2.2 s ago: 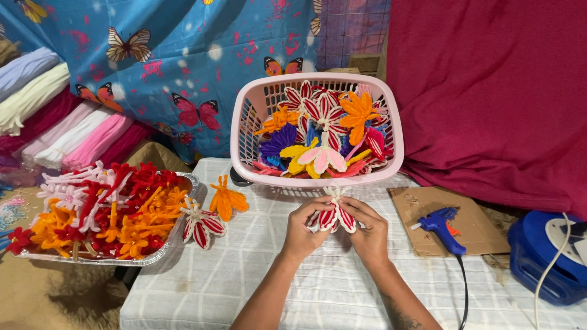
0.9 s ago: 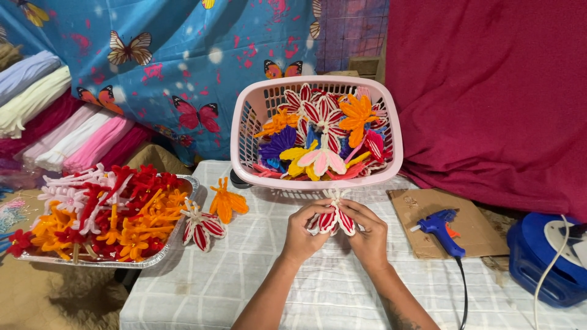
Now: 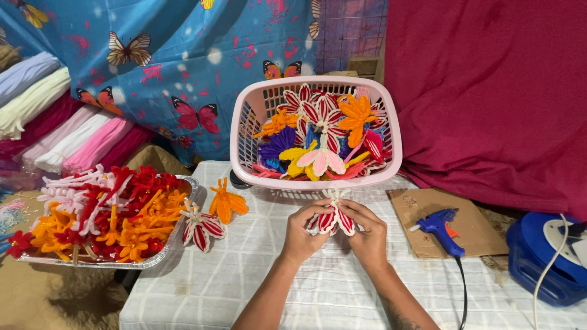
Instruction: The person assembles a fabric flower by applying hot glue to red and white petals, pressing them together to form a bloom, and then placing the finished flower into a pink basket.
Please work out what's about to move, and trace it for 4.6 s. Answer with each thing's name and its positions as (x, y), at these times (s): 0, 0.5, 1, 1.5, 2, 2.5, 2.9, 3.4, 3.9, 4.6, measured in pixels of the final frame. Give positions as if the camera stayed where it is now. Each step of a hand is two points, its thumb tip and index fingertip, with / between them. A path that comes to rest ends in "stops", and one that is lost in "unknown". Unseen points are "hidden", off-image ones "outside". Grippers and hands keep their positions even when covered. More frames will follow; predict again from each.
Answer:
red and white pipe-cleaner flower: (333, 217) (333, 217) (333, 217) (333, 218) (333, 218) (332, 218) (333, 217) (337, 221) (343, 215) (371, 214)
left hand: (333, 228)/(334, 212) (333, 228)/(334, 212) (332, 228)/(334, 212) (333, 228)/(334, 212) (333, 228)/(334, 213) (332, 228)/(334, 213) (332, 227)/(333, 209) (334, 219)/(329, 198) (281, 196)/(290, 196) (296, 211)/(300, 223)
right hand: (337, 215)/(334, 206) (337, 215)/(334, 206) (336, 215)/(334, 206) (337, 215)/(334, 206) (337, 215)/(334, 206) (337, 215)/(334, 207) (338, 216)/(334, 206) (342, 220)/(340, 212) (346, 214)/(348, 207) (372, 211)/(374, 203)

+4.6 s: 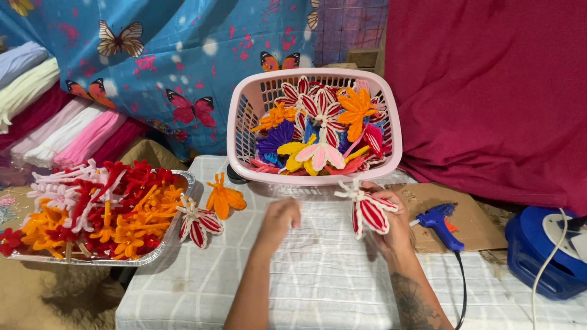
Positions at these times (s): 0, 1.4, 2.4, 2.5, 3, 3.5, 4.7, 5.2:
red and white pipe-cleaner flower: (369, 208) (320, 212) (297, 205) (283, 204) (256, 195) (261, 191) (268, 197) (258, 198)
left hand: (293, 205)/(297, 217) (321, 210)/(321, 194) (301, 204)/(287, 183) (287, 202)/(272, 178) (255, 194)/(246, 171) (263, 191)/(250, 181) (282, 205)/(255, 185) (267, 204)/(248, 197)
right hand: (370, 205)/(372, 197) (342, 207)/(342, 192) (349, 200)/(341, 215) (341, 205)/(341, 222) (327, 232)/(330, 228) (323, 232)/(329, 234) (323, 233)/(322, 231) (324, 235)/(322, 233)

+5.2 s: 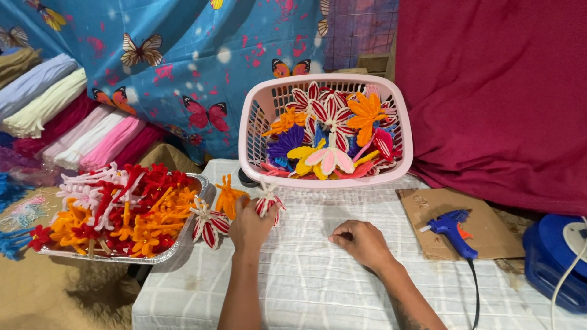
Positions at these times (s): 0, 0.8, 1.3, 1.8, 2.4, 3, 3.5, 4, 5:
red and white pipe-cleaner flower: (269, 203) (272, 210) (274, 215) stops
red and white pipe-cleaner flower: (331, 120) (331, 120) (321, 111) (375, 203) (356, 210) (359, 218) (358, 217) (361, 221) (367, 228)
blue hot glue gun: (449, 227) (449, 227) (449, 227) (449, 227) (449, 227) (468, 238) (478, 211) (417, 217) (422, 219)
left hand: (278, 209)/(260, 201) (317, 118)/(300, 113) (311, 108)/(311, 108) (370, 223)/(361, 204) (359, 213)/(349, 197) (360, 228)/(354, 211) (357, 221)/(351, 205) (362, 217)/(355, 209) (360, 223)/(358, 218)
right hand: (334, 241)/(332, 239) (336, 232)/(344, 240) (328, 236)/(333, 242) (381, 207)/(377, 195) (421, 252)/(418, 238) (470, 251)/(491, 242) (467, 225)/(470, 219) (421, 221)/(402, 228) (423, 223)/(405, 231)

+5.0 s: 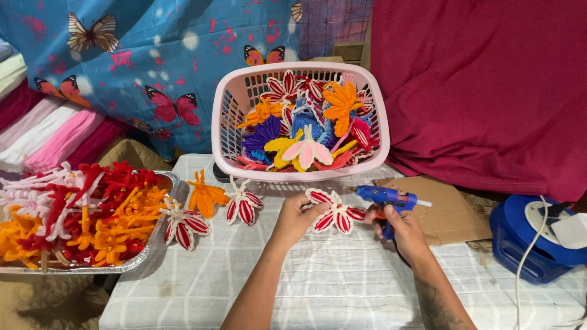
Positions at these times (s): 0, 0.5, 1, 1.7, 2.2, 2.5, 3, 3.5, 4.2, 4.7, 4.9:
red and white pipe-cleaner flower: (335, 211) (334, 209) (335, 210) (332, 208) (329, 206) (328, 206) (326, 205) stops
blue hot glue gun: (387, 200) (375, 203) (375, 203) (374, 203) (373, 204) (372, 204) (371, 204) (371, 204) (368, 206) stops
right hand: (386, 203)/(371, 212) (376, 205)/(368, 221) (374, 206)/(370, 224) (372, 206)/(369, 228) (370, 206)/(370, 229) (370, 206)/(370, 229) (369, 207)/(370, 230) (370, 208)/(370, 230) (362, 210)/(369, 233) stops

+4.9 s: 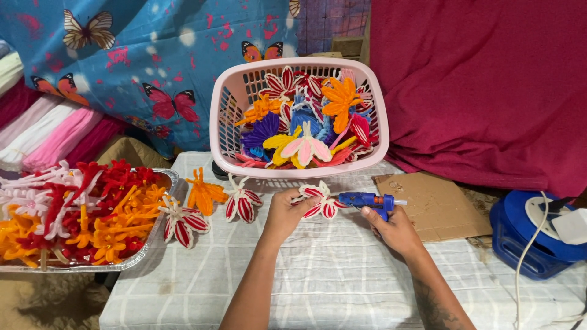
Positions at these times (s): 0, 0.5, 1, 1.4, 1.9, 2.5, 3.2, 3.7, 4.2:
red and white pipe-cleaner flower: (323, 201) (321, 199) (310, 188) (312, 186) (328, 192) (327, 194) (327, 197) stops
blue hot glue gun: (367, 203) (369, 201) (418, 185) (429, 208) stops
left hand: (319, 201)/(315, 198) (313, 199)/(310, 196) (299, 188)/(297, 181) (301, 190)/(298, 178) (317, 192)/(313, 186) (320, 195)/(318, 190) (314, 197)/(323, 192) (315, 196)/(320, 191) (317, 199)/(326, 195)
right hand: (363, 206)/(373, 229) (365, 206)/(374, 229) (413, 201)/(419, 197) (424, 218)/(448, 199) (339, 196)/(346, 182) (333, 195)/(338, 188) (329, 201)/(332, 191) (332, 198)/(334, 190) (337, 195)/(336, 191)

